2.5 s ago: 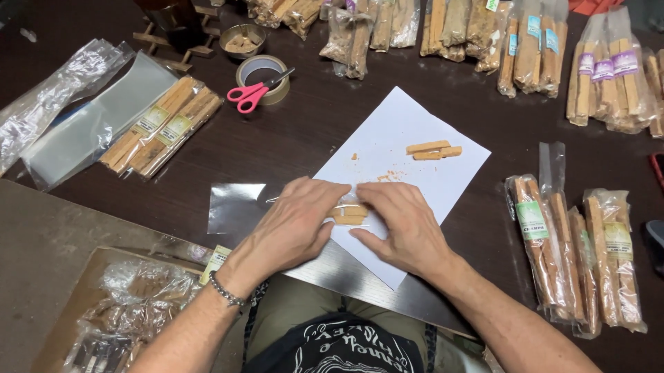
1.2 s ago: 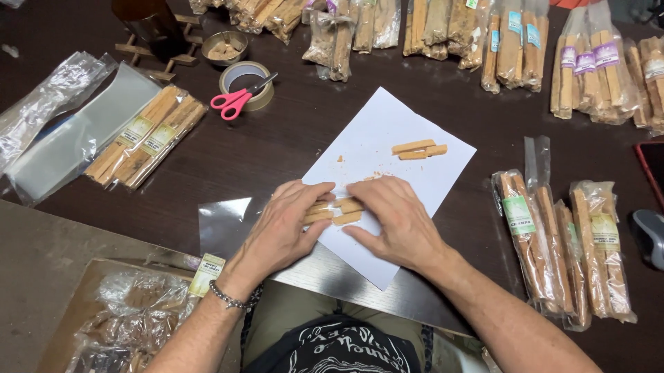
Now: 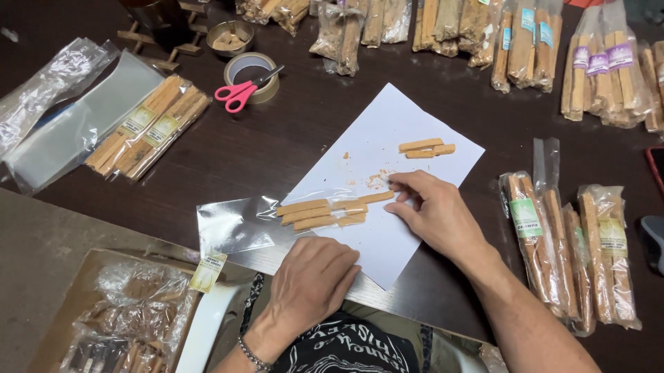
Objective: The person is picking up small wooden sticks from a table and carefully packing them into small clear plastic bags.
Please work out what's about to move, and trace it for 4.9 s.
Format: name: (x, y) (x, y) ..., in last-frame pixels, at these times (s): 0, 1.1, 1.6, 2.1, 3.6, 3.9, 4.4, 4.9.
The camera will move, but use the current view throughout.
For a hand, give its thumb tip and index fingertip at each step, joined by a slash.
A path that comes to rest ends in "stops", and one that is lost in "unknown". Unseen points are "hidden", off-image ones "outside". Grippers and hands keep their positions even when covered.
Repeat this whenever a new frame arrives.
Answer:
clear plastic bag with wooden sticks: (282, 220) (264, 221) (248, 219) (248, 219) (303, 211) (364, 193) (399, 180) (386, 175)
long wooden stick: (368, 199) (355, 211) (337, 215) (338, 215) (370, 215) (423, 220) (431, 223) (422, 216)
left hand: (359, 269)/(356, 258) (290, 242)/(280, 211) (340, 227)/(314, 233) (315, 222)/(324, 214) (346, 235)/(352, 219) (394, 224)/(403, 216) (423, 229)/(405, 215) (411, 230)/(398, 228)
right hand: (389, 207)/(389, 179) (374, 216)/(373, 193) (366, 221)/(361, 197) (365, 227)/(357, 199) (396, 228)/(390, 206) (443, 240)/(437, 219) (440, 260)/(443, 207) (431, 255)/(422, 211)

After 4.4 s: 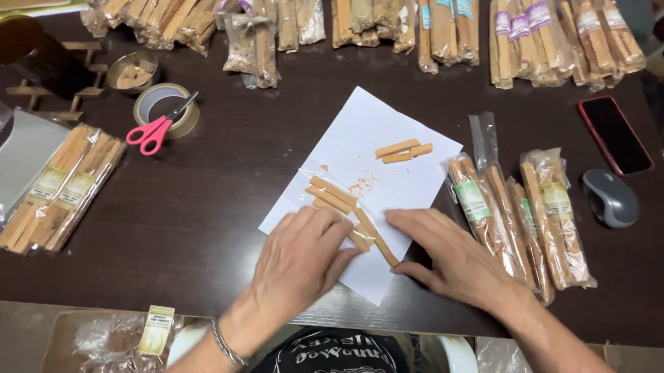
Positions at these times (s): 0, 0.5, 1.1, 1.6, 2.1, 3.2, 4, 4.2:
clear plastic bag with wooden sticks: (330, 202) (323, 193) (322, 192) (321, 189) (322, 179) (322, 184) (339, 189) (341, 193)
long wooden stick: (376, 236) (365, 231) (364, 230) (359, 227) (353, 216) (346, 193) (357, 198) (359, 202)
left hand: (363, 249)/(344, 237) (358, 246)/(345, 246) (355, 248)/(339, 252) (350, 243)/(339, 249) (342, 245)/(336, 256) (351, 259)/(340, 246) (309, 193)/(324, 161) (321, 184)/(323, 190)
right hand: (392, 272)/(386, 217) (381, 269)/(366, 224) (379, 270)/(365, 237) (374, 261)/(364, 227) (364, 252)/(369, 245) (345, 225)/(353, 207) (369, 227)/(385, 232) (376, 230)/(389, 235)

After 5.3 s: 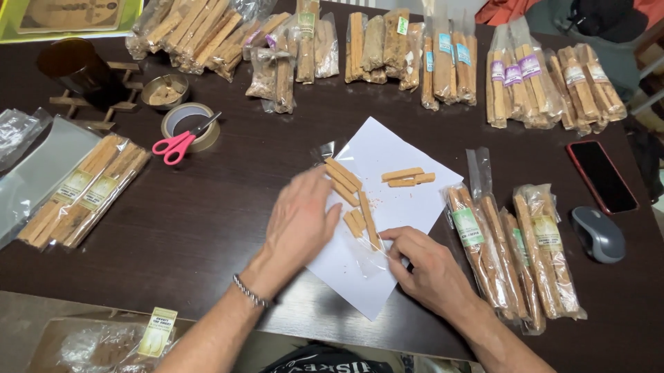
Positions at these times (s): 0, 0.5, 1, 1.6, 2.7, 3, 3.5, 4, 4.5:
clear plastic bag with wooden sticks: (351, 207) (358, 210) (360, 206) (362, 208) (365, 208) (364, 205) (353, 220) (344, 233) (345, 231)
long wooden stick: (369, 220) (370, 219) (372, 219) (375, 219) (377, 215) (376, 215) (368, 223) (365, 232) (374, 238)
left hand: (337, 208)/(332, 179) (348, 197)/(348, 202) (339, 201)/(339, 183) (356, 206)/(341, 202) (333, 190)/(332, 170) (328, 193)/(344, 151) (336, 208)/(348, 192) (321, 237)/(338, 218) (360, 252)/(372, 235)
right hand: (395, 254)/(401, 266) (396, 257)/(406, 266) (402, 255)/(410, 264) (397, 253)/(403, 256) (397, 257)/(404, 245) (404, 269)/(411, 263) (382, 317)/(385, 263) (363, 310)/(363, 256) (385, 292)/(379, 278)

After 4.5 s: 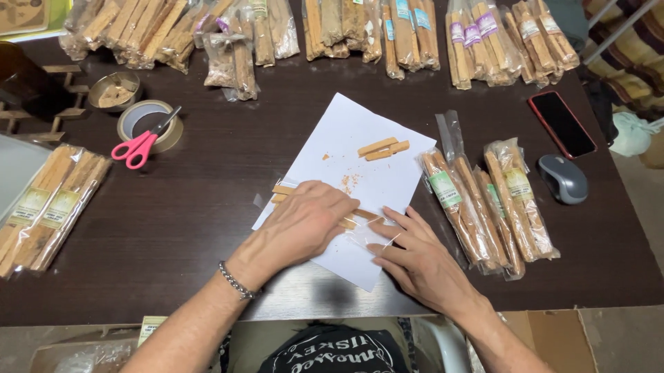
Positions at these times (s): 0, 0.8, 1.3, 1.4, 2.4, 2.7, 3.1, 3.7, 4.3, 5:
clear plastic bag with wooden sticks: (327, 210) (320, 209) (309, 206) (309, 206) (309, 206) (309, 206) (311, 207) (307, 210) stops
long wooden stick: (356, 212) (340, 204) (327, 198) (327, 198) (327, 198) (327, 198) (327, 198) (323, 206) stops
wooden stick: (377, 146) (377, 146) (370, 146) (370, 146) (397, 226) (387, 222) (400, 209) stops
wooden stick: (378, 155) (378, 155) (369, 153) (369, 153) (397, 234) (386, 230) (397, 217) (399, 218) (390, 252) (378, 233)
left hand: (345, 228)/(354, 210) (323, 220)/(332, 203) (318, 274)/(316, 246) (319, 271)/(317, 248) (317, 273)/(317, 256) (319, 272)/(319, 258) (335, 252)/(356, 241) (329, 246)/(344, 248) (346, 246)/(357, 243) (367, 255)/(354, 246)
right hand: (374, 263)/(367, 250) (393, 214)/(396, 212) (378, 154)/(374, 138) (378, 156)/(374, 140) (405, 241)/(404, 226) (393, 236)/(393, 224) (404, 225)/(409, 213) (404, 226)/(409, 218) (396, 261)/(396, 252) (386, 241)/(385, 232)

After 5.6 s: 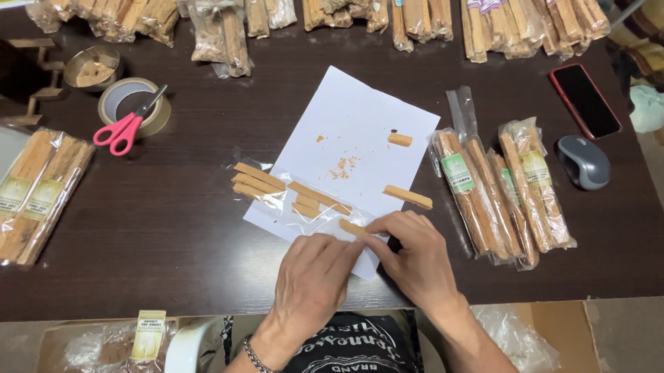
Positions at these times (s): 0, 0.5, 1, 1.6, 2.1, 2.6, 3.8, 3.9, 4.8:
clear plastic bag with wooden sticks: (299, 199) (292, 201) (288, 202) (287, 201) (282, 201) (280, 202) (290, 185) stops
long wooden stick: (320, 198) (315, 199) (310, 200) (306, 199) (299, 196) (291, 192) (307, 183) stops
wooden stick: (354, 229) (344, 222) (336, 223) (322, 223) (318, 221) (309, 217) (306, 202) (310, 204) hidden
left hand: (346, 251)/(361, 245) (335, 252)/(352, 254) (330, 256)/(349, 249) (329, 256)/(353, 253) (327, 261)/(346, 252) (257, 213)/(240, 183) (257, 224)/(276, 192) (261, 225)/(280, 192) (263, 216)/(290, 201)
right hand: (361, 239)/(368, 237) (363, 238)/(359, 213) (364, 225)/(345, 222) (333, 231)/(334, 226) (315, 233)/(334, 222) (321, 226)/(306, 228) (326, 225)/(316, 221) (328, 225)/(324, 224) (320, 222)/(319, 214)

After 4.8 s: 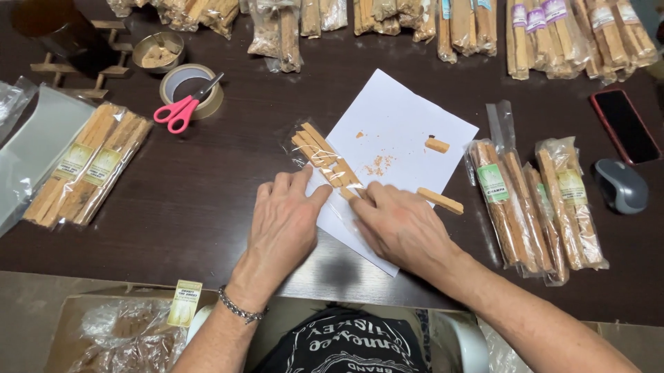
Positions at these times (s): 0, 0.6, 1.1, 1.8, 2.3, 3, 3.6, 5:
wooden stick: hidden hidden hidden (363, 202) (364, 204) (359, 206) (356, 201) (351, 208)
short wooden stick: (437, 145) (437, 145) (437, 145) (443, 150) (383, 245) (377, 234) (415, 242) (393, 267)
left hand: (305, 204)/(331, 193) (311, 202)/(332, 196) (305, 205)/(330, 196) (383, 242)/(364, 231) (368, 233)/(361, 248) (367, 243)/(363, 257) (365, 240)/(363, 253) (345, 244)/(360, 243)
right hand: (359, 216)/(358, 208) (341, 194)/(346, 191) (359, 213)/(350, 169) (433, 166)/(437, 146) (383, 256)/(384, 230) (376, 237)/(384, 210) (414, 246)/(429, 218) (389, 276)/(400, 249)

